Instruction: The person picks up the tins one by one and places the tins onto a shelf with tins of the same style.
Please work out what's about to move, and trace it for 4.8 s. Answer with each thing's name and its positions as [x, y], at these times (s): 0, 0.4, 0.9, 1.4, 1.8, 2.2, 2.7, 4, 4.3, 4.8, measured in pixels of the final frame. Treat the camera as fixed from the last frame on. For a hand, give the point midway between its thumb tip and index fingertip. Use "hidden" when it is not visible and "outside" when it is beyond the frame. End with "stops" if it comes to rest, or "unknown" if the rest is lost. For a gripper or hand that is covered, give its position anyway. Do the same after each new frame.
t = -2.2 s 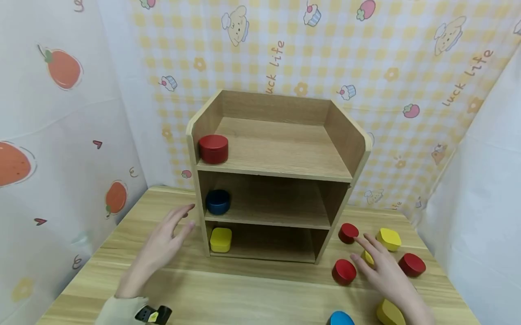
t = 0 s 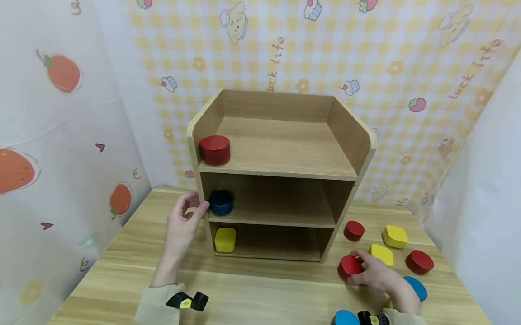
round red tin: [350, 267] [351, 262] [351, 254] [356, 247] [358, 245] [352, 240] [338, 231] [273, 156] [259, 150] [257, 147]
right hand: [347, 271] [348, 265] [346, 258] [350, 249] [353, 246] [346, 241] [332, 234] [265, 157] [251, 149] [249, 142]

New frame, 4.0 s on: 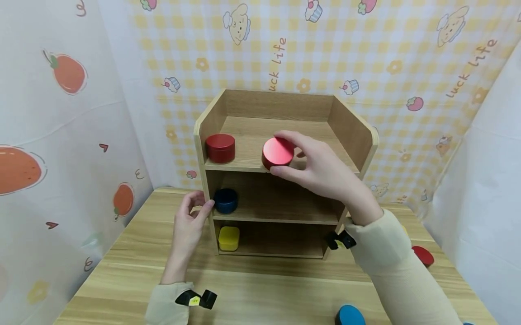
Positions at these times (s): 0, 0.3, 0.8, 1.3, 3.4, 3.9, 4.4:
round red tin: [278, 153] [263, 148] [261, 145] [262, 148] stops
right hand: [270, 154] [256, 147] [254, 140] [253, 143] [461, 190] unknown

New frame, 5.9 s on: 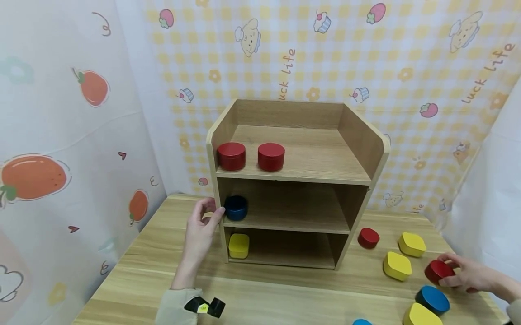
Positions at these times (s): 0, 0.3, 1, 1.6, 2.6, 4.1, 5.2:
round red tin: hidden [439, 264] [427, 248] [413, 233] [344, 198] [310, 159] [309, 160]

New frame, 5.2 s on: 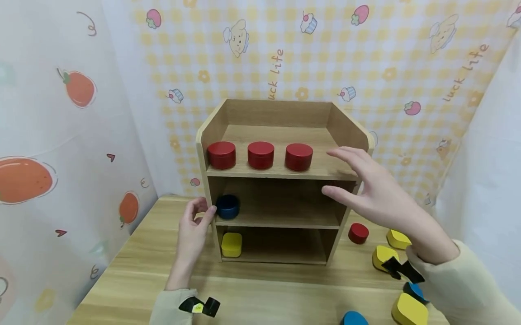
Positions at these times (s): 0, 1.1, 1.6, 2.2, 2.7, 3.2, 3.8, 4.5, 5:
round red tin: [358, 233] [358, 233] [358, 233] [358, 233] [354, 233] [354, 233] [357, 225] [367, 209] [370, 201]
right hand: [323, 171] [365, 200] [361, 212] [360, 218] [356, 224] [351, 233] [353, 226] [363, 208] [366, 200]

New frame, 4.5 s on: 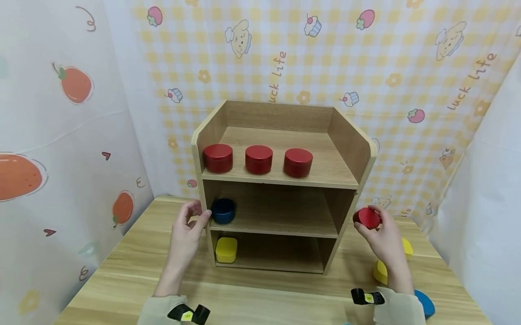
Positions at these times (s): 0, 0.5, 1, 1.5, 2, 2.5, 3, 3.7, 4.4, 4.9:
round red tin: [367, 218] [370, 211] [373, 208] [379, 208] [367, 212] [355, 195] [341, 173] [336, 166] stops
right hand: [362, 216] [366, 209] [369, 204] [375, 205] [363, 209] [350, 195] [334, 171] [329, 162] [329, 170] [330, 209]

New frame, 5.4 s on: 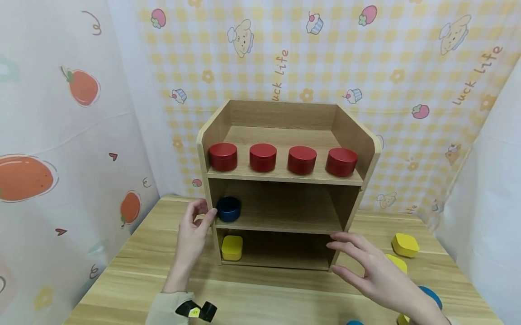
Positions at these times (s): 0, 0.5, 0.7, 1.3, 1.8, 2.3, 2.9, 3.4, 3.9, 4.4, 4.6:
round blue tin: [354, 323] [354, 323] [354, 323] [354, 323] [353, 324] [347, 321] [314, 292] [292, 264] [276, 233] [268, 213] [263, 211]
right hand: [328, 261] [330, 287] [329, 303] outside outside outside [306, 293] [284, 264] [269, 232] [260, 210] [254, 209]

